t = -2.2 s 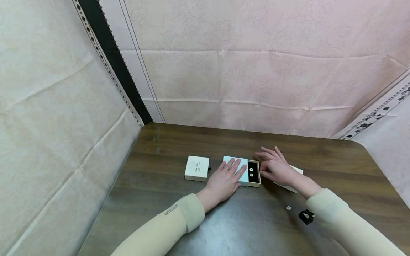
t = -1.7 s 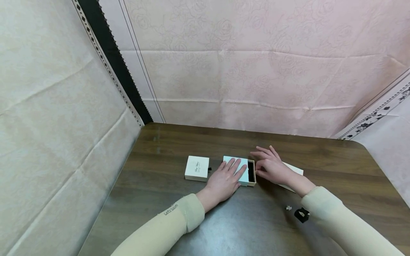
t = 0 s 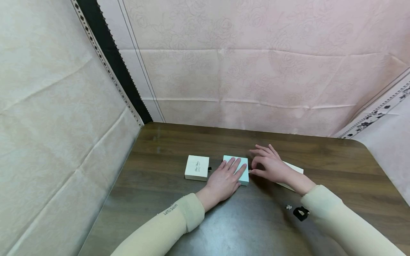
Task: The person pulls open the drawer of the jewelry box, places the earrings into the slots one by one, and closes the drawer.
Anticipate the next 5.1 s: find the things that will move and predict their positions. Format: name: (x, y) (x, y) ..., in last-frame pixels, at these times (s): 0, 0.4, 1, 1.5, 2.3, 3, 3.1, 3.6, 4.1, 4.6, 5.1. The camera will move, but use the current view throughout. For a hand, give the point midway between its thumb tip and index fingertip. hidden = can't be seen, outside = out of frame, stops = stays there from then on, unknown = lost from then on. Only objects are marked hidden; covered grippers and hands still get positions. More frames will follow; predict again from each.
white jewelry box with sliding drawer: (291, 175) (291, 175) (291, 175) (291, 176) (291, 176) (285, 176) (283, 177) (278, 175) stops
left hand: (242, 174) (243, 175) (244, 177) (246, 182) (248, 192) (251, 197) (252, 198) (256, 198) (266, 196) (275, 186) (283, 181)
right hand: (252, 171) (263, 170) (279, 172) (286, 175) (287, 179) (281, 180) (281, 181) (276, 179) (280, 176) (290, 179) (293, 180)

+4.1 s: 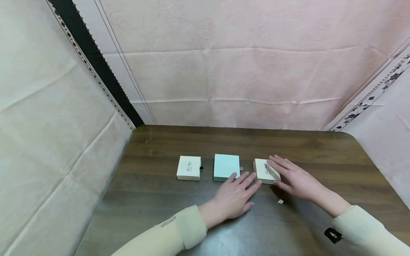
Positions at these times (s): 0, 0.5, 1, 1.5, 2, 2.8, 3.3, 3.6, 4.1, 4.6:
left hand: (256, 192) (265, 182) (273, 177) unknown
right hand: (269, 172) (280, 174) (283, 175) (280, 172) (278, 172) (280, 173) (283, 174) (284, 174) (288, 174) (290, 173)

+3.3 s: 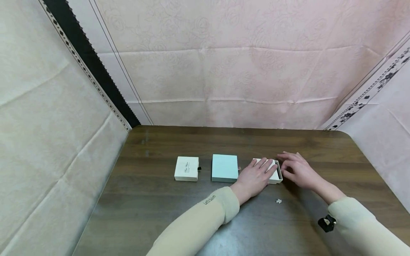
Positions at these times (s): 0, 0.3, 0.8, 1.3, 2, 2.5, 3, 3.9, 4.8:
right hand: (281, 173) (282, 173) (286, 173) (288, 173) (288, 173) (289, 173) (290, 172) (284, 192) (277, 199)

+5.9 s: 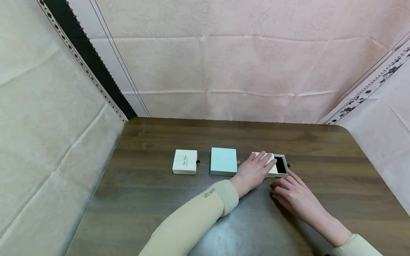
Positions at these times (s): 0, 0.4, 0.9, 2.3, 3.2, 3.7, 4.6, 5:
small silver stud earring: (274, 194) hidden hidden hidden (284, 181) (286, 169) (281, 162) (279, 162)
right hand: (272, 193) (271, 191) (273, 193) (273, 192) (284, 182) (287, 171) (280, 162) (279, 163)

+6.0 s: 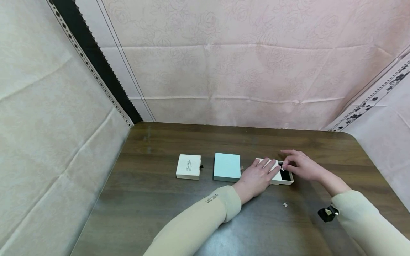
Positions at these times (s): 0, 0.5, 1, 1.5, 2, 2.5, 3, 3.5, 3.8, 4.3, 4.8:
right hand: (282, 168) (283, 168) (282, 169) (281, 169) (283, 169) (283, 169) (290, 175) (292, 190) (291, 197) (287, 205) (284, 206)

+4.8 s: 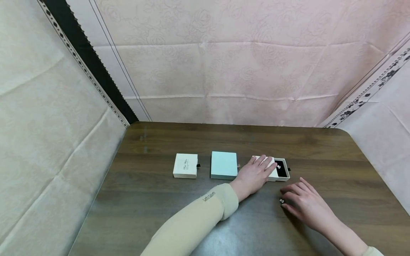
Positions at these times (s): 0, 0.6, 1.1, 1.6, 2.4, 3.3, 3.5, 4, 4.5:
small silver stud earring: (282, 201) (281, 200) hidden hidden (289, 178) (287, 168) (286, 168) (282, 171) (281, 173)
right hand: (281, 202) (279, 201) (283, 202) (283, 201) (287, 181) (286, 170) (286, 169) (282, 171) (281, 173)

